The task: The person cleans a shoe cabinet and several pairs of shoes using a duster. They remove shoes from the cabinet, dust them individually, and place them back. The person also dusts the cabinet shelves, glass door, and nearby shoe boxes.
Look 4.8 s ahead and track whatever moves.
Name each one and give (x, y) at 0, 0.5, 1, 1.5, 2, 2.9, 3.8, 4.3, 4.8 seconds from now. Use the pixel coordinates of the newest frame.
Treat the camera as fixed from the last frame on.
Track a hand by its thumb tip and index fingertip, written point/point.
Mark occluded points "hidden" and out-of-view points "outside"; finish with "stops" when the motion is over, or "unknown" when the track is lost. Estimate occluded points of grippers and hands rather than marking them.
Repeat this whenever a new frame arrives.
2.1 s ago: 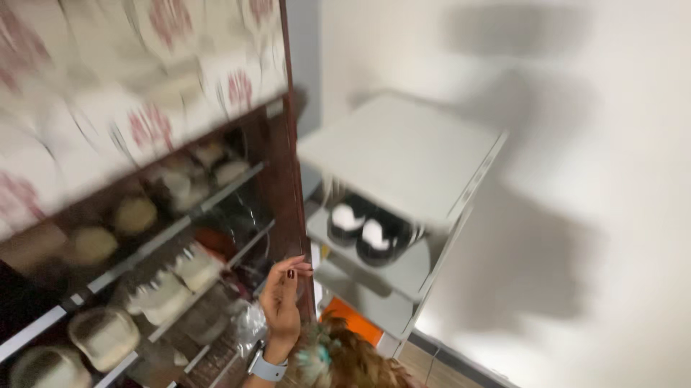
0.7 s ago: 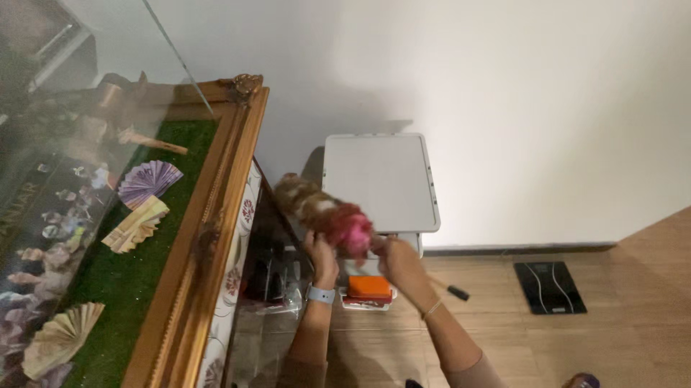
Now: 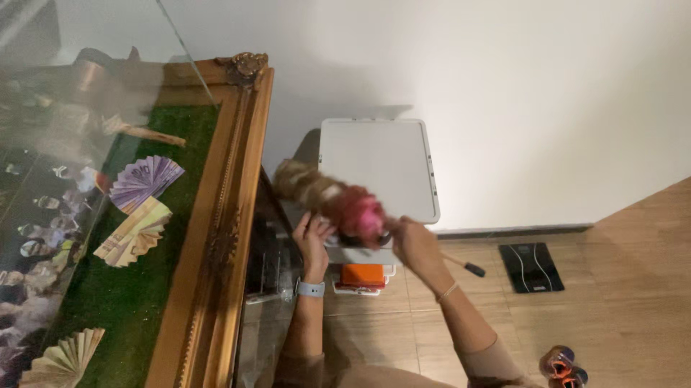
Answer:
brown and pink feather duster: (333, 202) (484, 164) (536, 193) (545, 328) outside (416, 290) (434, 244) (409, 243) (428, 248)
black sneaker with white stripes: (353, 226) (353, 226) (398, 275) (441, 322) (465, 333) stops
black sneaker with white stripes: (380, 226) (380, 226) (387, 226) (491, 331) (496, 346) (497, 336) stops
left hand: (315, 213)/(314, 204) (317, 216)/(313, 204) (385, 235)/(377, 209) (471, 372)/(463, 348) (477, 369)/(476, 362) (362, 275)/(358, 271) (349, 253)/(346, 257) (340, 258)/(339, 261) (347, 250)/(346, 246)
right hand: (416, 219)/(406, 211) (483, 214)/(482, 212) (543, 249)/(544, 246) (544, 382)/(538, 381) outside (454, 333)/(451, 326) (439, 272)/(443, 249) (419, 260)/(416, 254) (427, 263)/(424, 260)

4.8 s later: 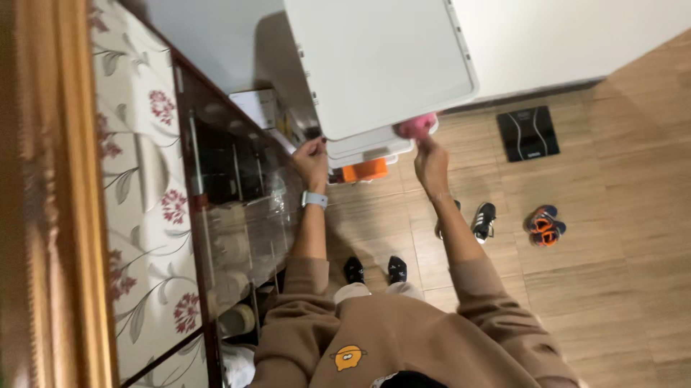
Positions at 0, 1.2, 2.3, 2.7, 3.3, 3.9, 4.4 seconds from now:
brown and pink feather duster: (416, 127) (401, 100) (407, 163) (405, 181) (402, 160) (404, 145) (391, 164)
orange shoe box base: hidden hidden hidden hidden hidden (365, 169) (375, 200)
orange shoe box lid: (364, 170) (364, 170) (364, 170) (364, 168) (365, 164) (375, 169) (377, 183)
left hand: (320, 141)/(319, 136) (317, 124)/(311, 111) (335, 171)/(325, 161) (340, 152)/(337, 144) (345, 166)/(345, 159) (349, 164)/(351, 153) (359, 187)/(361, 182)
right hand: (415, 146)/(412, 143) (403, 126)/(399, 122) (416, 172)/(412, 166) (452, 208)/(446, 204) (429, 169)/(424, 165) (433, 156)/(427, 150) (437, 172)/(428, 166)

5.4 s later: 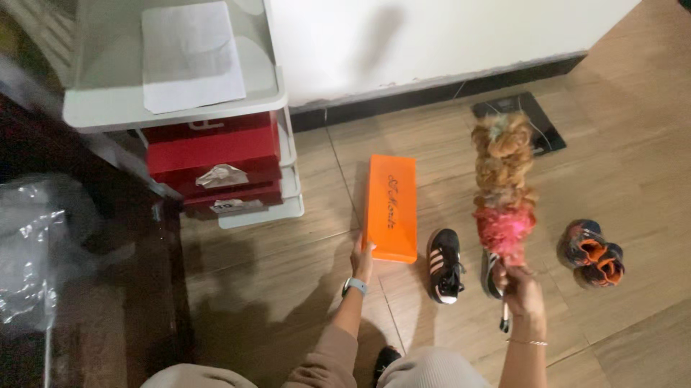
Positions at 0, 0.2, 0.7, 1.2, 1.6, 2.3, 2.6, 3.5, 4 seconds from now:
brown and pink feather duster: (503, 194) (479, 213) (460, 200) (496, 217) (498, 169) (446, 204) (455, 207) (426, 203) (436, 163)
orange shoe box base: (391, 221) (399, 215) (397, 209) (409, 208) (409, 207) (404, 210) (408, 213) (411, 221) (411, 221)
orange shoe box lid: (392, 207) (402, 203) (436, 201) (452, 206) (443, 180) (412, 200) (415, 204) (414, 213) (414, 213)
red Fladeo shoe box: (214, 154) (214, 154) (214, 154) (214, 154) (214, 154) (214, 154) (214, 154) (214, 154) (258, 157)
left hand: (376, 242)/(369, 233) (383, 243)/(376, 231) (429, 268)/(425, 251) (392, 254)/(380, 233) (394, 253)/(383, 232) (398, 240)/(388, 231) (395, 241)/(387, 234) (331, 228)/(319, 221) (255, 159)/(256, 165)
right hand: (508, 262)/(503, 261) (467, 267)/(469, 264) (432, 253)/(458, 242) (451, 257)/(458, 258) (463, 230)/(473, 225) (436, 249)/(440, 247) (435, 244)/(437, 244) (429, 255)/(432, 253) (413, 234)/(412, 233)

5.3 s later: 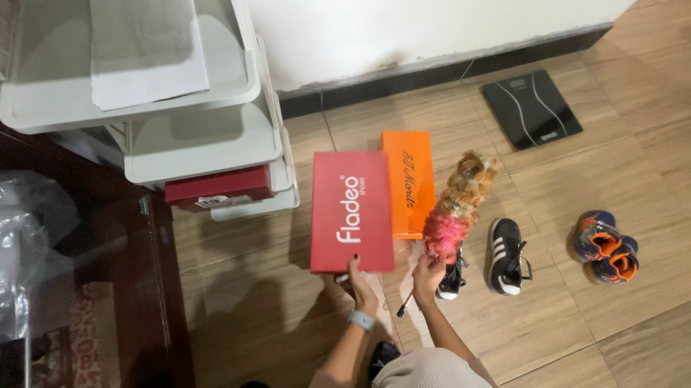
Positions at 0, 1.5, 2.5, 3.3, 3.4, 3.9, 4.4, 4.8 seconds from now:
brown and pink feather duster: (457, 208) (417, 177) (467, 159) (415, 163) (424, 161) (364, 177) (391, 175) (386, 184)
orange shoe box base: (406, 194) (406, 194) (443, 157) (455, 166) stops
orange shoe box lid: (409, 181) (409, 181) (446, 146) (454, 161) stops
red Fladeo shoe box: (352, 211) (357, 192) (398, 170) (406, 165) stops
dark red Fladeo shoe box: (218, 189) (218, 189) (218, 189) (218, 189) (218, 189) (219, 185) (232, 224) (294, 230)
left hand: (356, 258)/(358, 259) (337, 240)/(335, 244) (385, 229)/(389, 206) (369, 212)/(361, 195) (323, 210)/(309, 201) (224, 171)/(229, 178) (229, 282)/(228, 267) (268, 281)/(265, 263)
right hand: (422, 252)/(422, 259) (410, 225)/(420, 230) (455, 195)/(457, 205) (424, 216)/(434, 188) (422, 212)/(433, 185) (384, 221)/(380, 225) (396, 245)/(392, 248) (391, 257)/(389, 251)

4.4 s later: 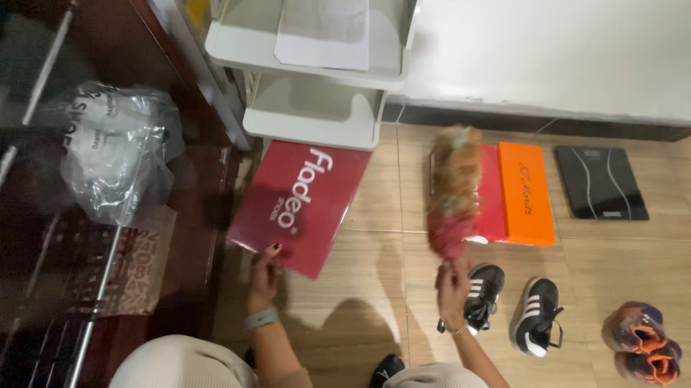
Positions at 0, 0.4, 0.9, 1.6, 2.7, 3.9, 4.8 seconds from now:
brown and pink feather duster: (455, 196) (445, 204) (556, 231) (425, 187) (317, 96) (291, 194) (326, 155)
dark red Fladeo shoe box: (300, 205) (360, 224) (459, 196) (474, 195) stops
left hand: (279, 257)/(280, 243) (318, 265)/(317, 248) (425, 236)/(428, 231) (251, 154)/(238, 150) (245, 94)/(246, 95) (237, 84)/(244, 89) (254, 116)/(249, 91)
right hand: (443, 264)/(438, 266) (434, 275)/(433, 269) (533, 287)/(528, 288) (438, 248)/(437, 240) (344, 129)/(338, 114) (376, 202)/(378, 209) (348, 171)/(341, 163)

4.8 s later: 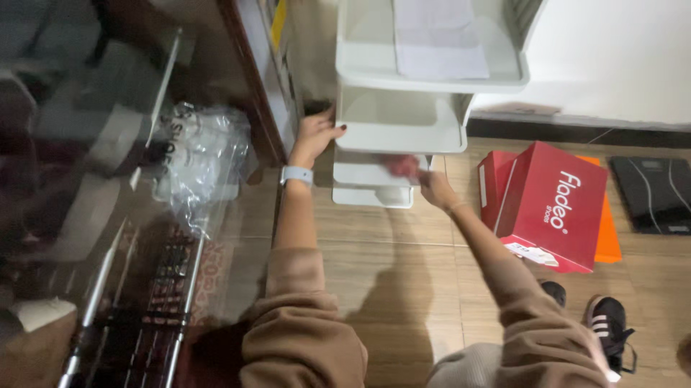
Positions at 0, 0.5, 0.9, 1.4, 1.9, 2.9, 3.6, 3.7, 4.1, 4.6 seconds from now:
brown and pink feather duster: (399, 167) (396, 189) (423, 179) (434, 220) (409, 209) (398, 208) (412, 206) (377, 261) (380, 184) (400, 177)
left hand: (343, 129)/(338, 106) (346, 131)/(340, 107) (349, 132)/(344, 110) (353, 131)/(348, 108) (360, 133)/(356, 115) (353, 129)/(350, 108) (350, 127)/(346, 106) (350, 125)/(347, 109) (349, 123)/(343, 104) (344, 128)/(339, 109)
right hand: (421, 182)/(413, 175) (452, 209)/(444, 209) (449, 209)/(442, 211) (455, 244)/(448, 240) (430, 220)/(424, 213) (430, 219)/(422, 220) (436, 239)/(429, 228) (439, 248)/(438, 244) (441, 216)/(437, 210) (431, 201)/(426, 201)

